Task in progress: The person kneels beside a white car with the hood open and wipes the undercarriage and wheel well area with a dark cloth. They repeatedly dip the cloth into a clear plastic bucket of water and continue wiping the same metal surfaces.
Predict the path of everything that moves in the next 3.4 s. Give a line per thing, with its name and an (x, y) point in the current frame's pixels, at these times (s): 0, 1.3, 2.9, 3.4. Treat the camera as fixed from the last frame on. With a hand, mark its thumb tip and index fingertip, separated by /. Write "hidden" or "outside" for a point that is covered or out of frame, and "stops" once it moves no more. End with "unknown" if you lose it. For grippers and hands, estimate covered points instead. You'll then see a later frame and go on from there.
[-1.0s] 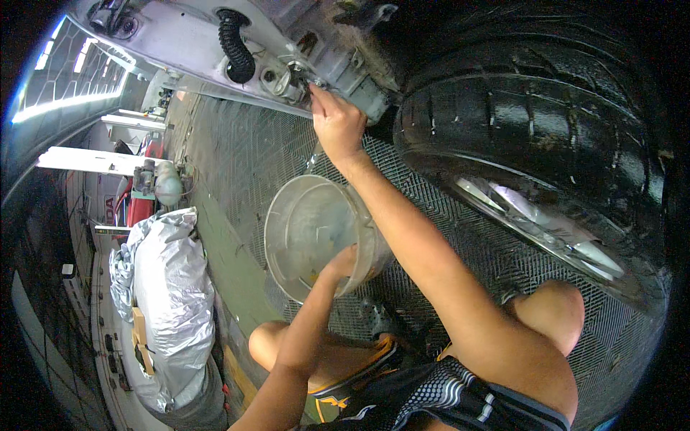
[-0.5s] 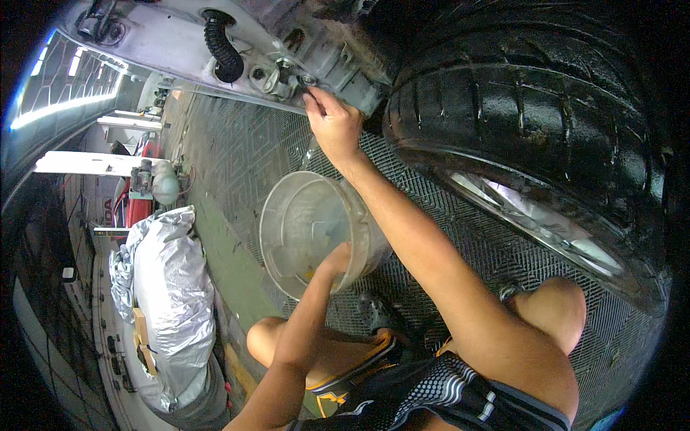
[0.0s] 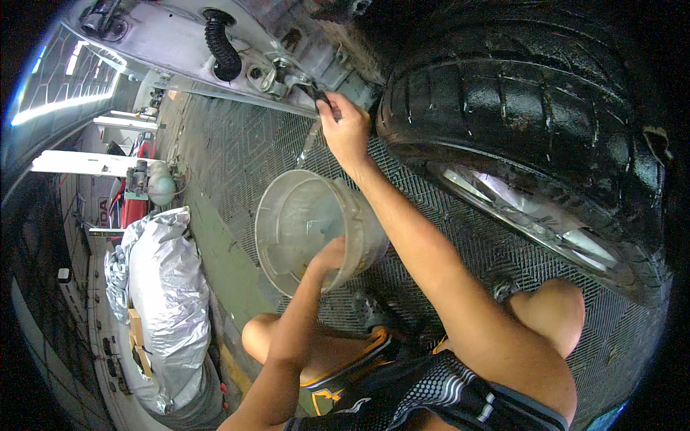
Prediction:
small black brush: (321, 99) (358, 144) (363, 122) (347, 113)
dark blue cloth: hidden hidden (318, 210) (349, 228)
left hand: (357, 257)/(359, 243) (359, 258)/(360, 252) (322, 188)/(310, 187) (353, 221)/(343, 216)
right hand: (319, 104)/(322, 98) (349, 156)/(359, 148) (356, 118)/(363, 113) (347, 119)/(352, 115)

